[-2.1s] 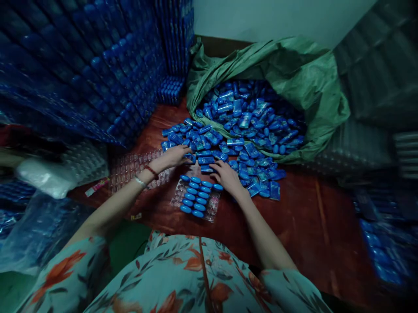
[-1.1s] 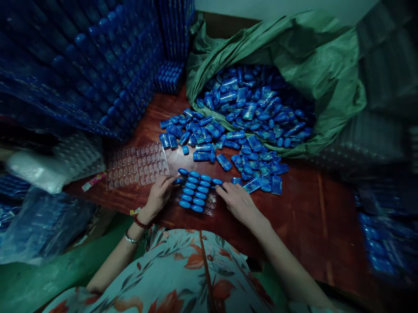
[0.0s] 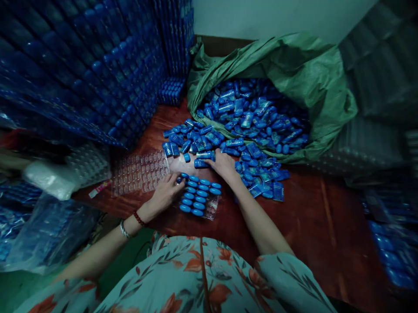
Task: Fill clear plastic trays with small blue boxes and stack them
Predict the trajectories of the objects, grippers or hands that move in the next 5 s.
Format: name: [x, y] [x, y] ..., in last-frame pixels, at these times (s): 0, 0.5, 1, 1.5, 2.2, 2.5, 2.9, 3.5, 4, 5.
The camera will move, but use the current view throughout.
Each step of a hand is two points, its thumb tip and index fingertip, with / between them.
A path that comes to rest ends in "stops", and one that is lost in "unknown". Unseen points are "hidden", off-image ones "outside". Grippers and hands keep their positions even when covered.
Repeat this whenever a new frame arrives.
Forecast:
small blue box: [202, 163] [229, 170] [225, 202] [212, 196] [213, 194] stops
small blue box: [205, 155] [204, 161] [176, 160] [178, 190] stops
small blue box: [224, 169] [224, 169] [224, 169] [224, 169] [224, 169] [221, 170] [231, 176] [214, 200] [225, 198] [210, 199]
small blue box: hidden hidden hidden hidden hidden hidden hidden [174, 148] [166, 149] [171, 199]
left hand: [182, 187]/[186, 183] [204, 166]/[197, 160] [178, 162]/[179, 153] [173, 193]/[180, 188] [175, 198]/[184, 192] [180, 164]/[184, 162] [190, 157]/[191, 153] [181, 148]/[181, 145] [169, 145]/[167, 139] [164, 205]/[171, 199]
right hand: [208, 158]/[216, 154] [229, 174]/[233, 163] [229, 206]/[227, 194] [216, 201]/[209, 201] [221, 193]/[217, 181] [223, 175]/[226, 168] [233, 180]/[231, 175] [219, 204]/[215, 197] [228, 202]/[225, 196] [213, 203]/[204, 196]

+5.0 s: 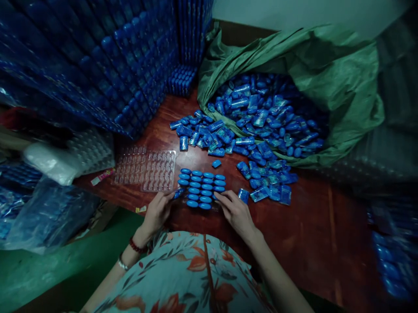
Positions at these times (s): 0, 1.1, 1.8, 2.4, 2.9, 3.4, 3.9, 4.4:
small blue box: [243, 197] [240, 200] [221, 200] stops
small blue box: [184, 143] [189, 141] [182, 198] [183, 198] [185, 195] hidden hidden hidden
small blue box: hidden hidden [260, 194] [260, 194] [260, 194] [250, 197] [247, 203] [246, 214]
left hand: [171, 199]/[178, 193] [189, 147]/[189, 137] [174, 205]/[180, 197] [175, 201]/[185, 196] [177, 199]/[185, 192] [249, 178]/[252, 179] [261, 188]/[263, 180] [253, 178]/[268, 180]
right hand: [221, 201]/[212, 193] [242, 201]/[241, 194] [233, 209]/[219, 199] [233, 205]/[216, 199] [232, 205]/[223, 196] [242, 195]/[254, 193] [250, 203]/[255, 199] [250, 219]/[252, 213]

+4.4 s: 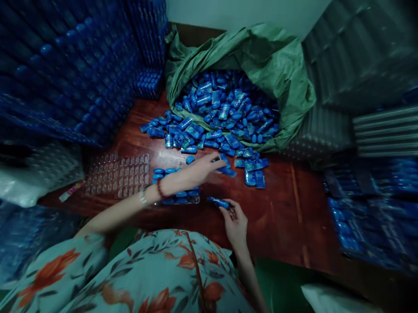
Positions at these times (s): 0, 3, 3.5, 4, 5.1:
clear plastic tray of blue boxes: [176, 191] [136, 58] [144, 67] [142, 65] [142, 65]
left hand: [214, 167]/[228, 167] [126, 50]/[137, 57] [143, 67]/[142, 69] [168, 134]/[163, 126] [183, 132]/[183, 127]
right hand: [221, 206]/[223, 201] [191, 136]/[189, 130] [183, 137]/[177, 138] [197, 184]/[188, 180] [244, 135]/[242, 131]

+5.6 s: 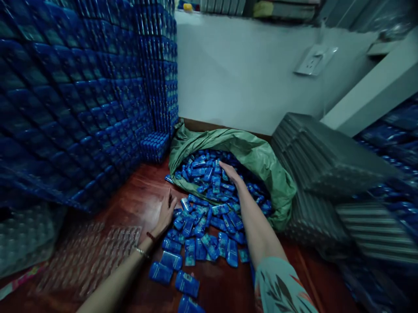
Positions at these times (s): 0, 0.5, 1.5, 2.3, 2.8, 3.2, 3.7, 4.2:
clear plastic tray: [118, 252] [118, 252] [104, 267] [120, 309] outside outside outside outside
small blue box: hidden hidden [138, 281] [145, 246] [151, 244] [171, 281] [173, 285] hidden
right hand: [218, 163]/[218, 164] [190, 197]/[190, 186] [152, 278]/[149, 257] [149, 258]/[146, 249] [153, 252]/[151, 241] [175, 277]/[174, 276] [180, 294]/[174, 277] [164, 283]/[166, 281]

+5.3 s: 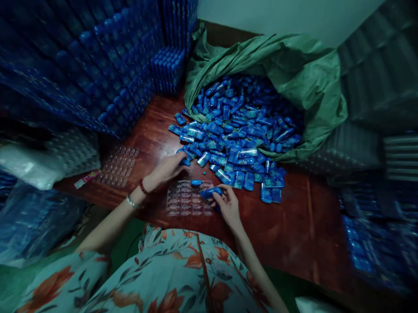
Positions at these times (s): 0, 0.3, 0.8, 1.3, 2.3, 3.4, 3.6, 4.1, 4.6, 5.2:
small blue box: [211, 192] [200, 192] [195, 191] [195, 191] [201, 187] stops
small blue box: [185, 160] [182, 183] [186, 183] [190, 180] stops
small blue box: [213, 206] [213, 206] [213, 206] [213, 206] [213, 206] [226, 210] [209, 200] [199, 199] [199, 196] [198, 193]
small blue box: hidden hidden hidden hidden [187, 156] [189, 160] [190, 160] [173, 173] [189, 187] [189, 182]
left hand: [186, 167]/[187, 164] [180, 185]/[181, 182] [180, 189]/[188, 191] [164, 159]/[164, 157] [200, 187]/[203, 176] [190, 160]/[185, 149] [191, 157]/[186, 147] [169, 177]/[170, 172] [185, 197]/[196, 191] [186, 193]/[195, 190]
right hand: [214, 193]/[216, 188] [205, 198]/[201, 194] [200, 197]/[192, 193] [201, 196]/[198, 185] unknown

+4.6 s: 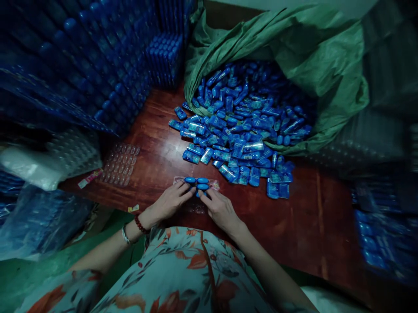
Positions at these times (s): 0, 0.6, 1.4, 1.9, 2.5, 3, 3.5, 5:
small blue box: [191, 156] [191, 156] [171, 171] [185, 194] [188, 185] stops
small blue box: [227, 173] [227, 173] [216, 200] [213, 197] [199, 193] stops
small blue box: hidden hidden [199, 152] [199, 152] [199, 152] [199, 153] [176, 195] [185, 189]
small blue box: hidden hidden hidden hidden hidden [216, 158] [202, 201] [194, 199]
left hand: [187, 195]/[198, 188] [188, 190]/[197, 188] [169, 172]/[169, 171] [180, 200]/[186, 191] [185, 193]/[195, 188] [197, 157]/[200, 150] [176, 192]/[178, 188] [180, 193]/[181, 183]
right hand: [205, 198]/[196, 193] [202, 196]/[194, 189] [222, 205]/[218, 195] [216, 198]/[216, 189] [197, 199]/[192, 193] [217, 163]/[216, 154] [208, 207]/[200, 200] [198, 204]/[195, 196]

